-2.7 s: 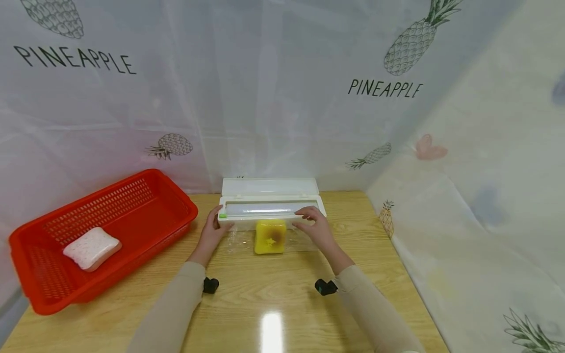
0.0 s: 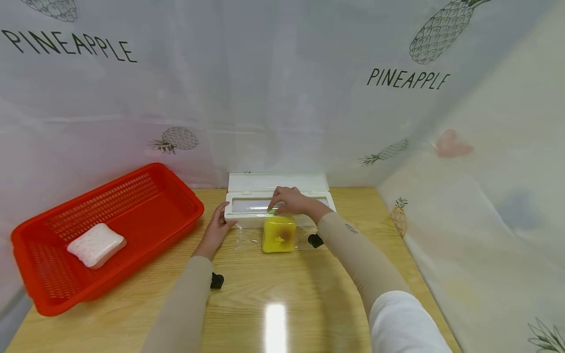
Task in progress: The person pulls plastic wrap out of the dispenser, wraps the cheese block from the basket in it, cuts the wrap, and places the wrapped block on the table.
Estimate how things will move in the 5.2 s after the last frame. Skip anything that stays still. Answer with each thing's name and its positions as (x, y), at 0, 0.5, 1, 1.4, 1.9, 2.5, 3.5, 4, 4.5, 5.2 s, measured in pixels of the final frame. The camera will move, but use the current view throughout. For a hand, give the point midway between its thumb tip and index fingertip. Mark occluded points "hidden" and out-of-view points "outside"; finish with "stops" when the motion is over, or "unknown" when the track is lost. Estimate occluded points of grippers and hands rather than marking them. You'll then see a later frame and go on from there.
yellow cheese block: (279, 235) (279, 235) (279, 235) (279, 235) (279, 235) (279, 235) (279, 235) (277, 234) (277, 235) (263, 233)
clear plastic wrap sheet: (278, 237) (278, 237) (278, 237) (278, 237) (278, 237) (278, 237) (278, 237) (277, 235) (276, 236) (264, 236)
left hand: (231, 212) (231, 212) (231, 213) (230, 213) (230, 213) (230, 212) (230, 213) (230, 213) (224, 222) (239, 244)
right hand: (272, 215) (320, 214) (330, 213) (330, 212) (329, 212) (333, 211) (278, 218) (274, 222) (273, 229) (274, 227)

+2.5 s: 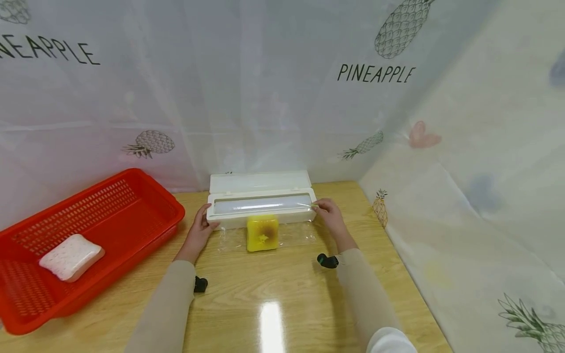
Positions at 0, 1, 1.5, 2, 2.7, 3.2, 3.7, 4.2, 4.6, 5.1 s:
yellow cheese block: (262, 234) (262, 234) (262, 234) (261, 235) (245, 235) (243, 247) (249, 256) (255, 260) stops
clear plastic wrap sheet: (264, 236) (264, 236) (263, 235) (262, 235) (249, 236) (245, 247) (252, 260) (258, 262) stops
left hand: (212, 214) (212, 215) (212, 215) (205, 224) (220, 245) (231, 251) (234, 258) (242, 264) (239, 278) (253, 309)
right hand: (315, 207) (259, 217) (255, 221) (255, 228) (254, 225) (269, 232) (276, 258) (277, 266) (283, 273) (281, 290)

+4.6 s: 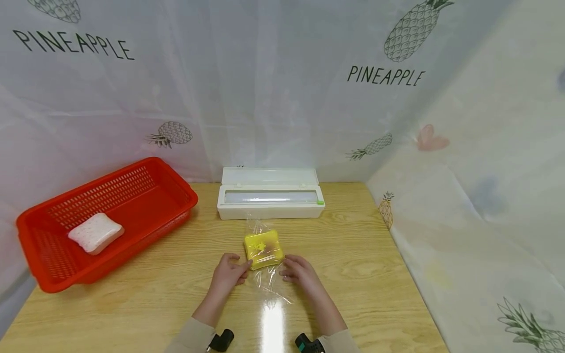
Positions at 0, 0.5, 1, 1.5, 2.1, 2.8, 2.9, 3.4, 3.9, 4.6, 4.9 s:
clear plastic wrap sheet: (266, 257) (266, 258) (265, 257) (265, 257) (264, 249) (262, 241) stops
left hand: (246, 264) (257, 293) (258, 307) (260, 310) (253, 282) (249, 249) (249, 248) (249, 247) (256, 248) stops
right hand: (287, 263) (285, 279) (288, 301) (293, 297) (294, 270) (281, 242) (281, 241) (280, 243) (263, 248) (262, 246) (267, 249)

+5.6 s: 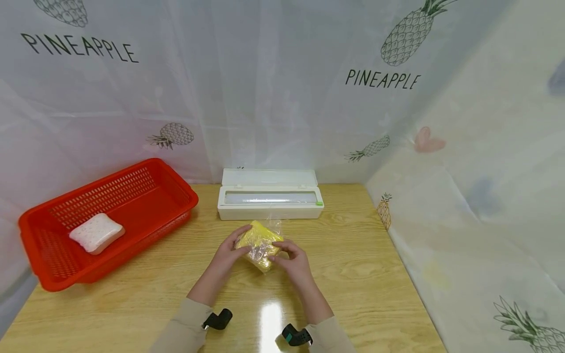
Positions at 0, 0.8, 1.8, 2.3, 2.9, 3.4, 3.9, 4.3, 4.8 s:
yellow cheese block: (260, 244) (260, 226) (256, 255) (255, 243) (259, 236) stops
clear plastic wrap sheet: (263, 242) (263, 226) (260, 259) (257, 248) (260, 244) (258, 244) (258, 245) (258, 245) (259, 249)
left hand: (251, 239) (254, 237) (250, 257) (243, 235) (245, 233) (241, 246) (246, 263) (254, 268) (249, 277)
right hand: (271, 254) (264, 249) (272, 239) (270, 241) (274, 240) (274, 246) (272, 249) (271, 258) (275, 277)

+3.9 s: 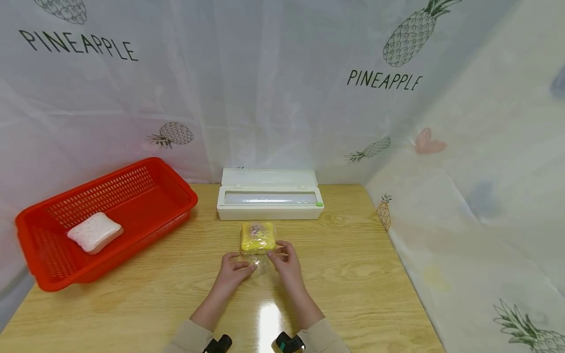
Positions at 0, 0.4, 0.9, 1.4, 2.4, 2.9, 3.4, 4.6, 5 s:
clear plastic wrap sheet: (258, 246) (258, 246) (258, 250) (259, 251) (259, 248) (258, 237) (258, 233) (258, 240) (261, 248)
left hand: (245, 263) (253, 269) (248, 278) (251, 282) (252, 277) (250, 250) (249, 240) (251, 225) (259, 239)
right hand: (272, 250) (271, 259) (275, 278) (273, 283) (276, 271) (273, 240) (273, 234) (269, 229) (273, 235)

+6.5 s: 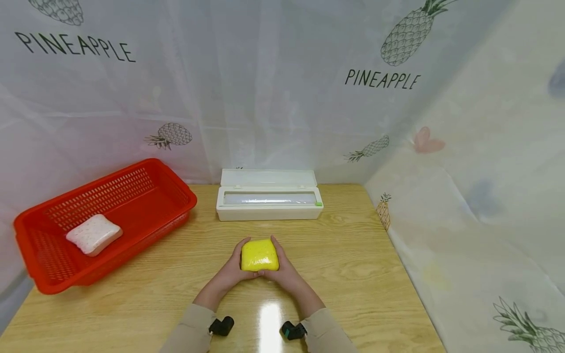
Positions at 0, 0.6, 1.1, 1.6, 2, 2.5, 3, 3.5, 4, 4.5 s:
yellow cheese block: (260, 255) (286, 249) (320, 245) (347, 244) (361, 237) stops
clear plastic wrap sheet: (260, 255) (287, 249) (321, 245) (348, 244) (361, 237) stops
left hand: (255, 258) (277, 251) (312, 250) (332, 247) (326, 244) (312, 237) (278, 224) (237, 203) stops
right hand: (266, 256) (293, 252) (327, 247) (357, 244) (371, 238) (367, 231) (334, 211) (307, 202) (294, 201) (295, 199)

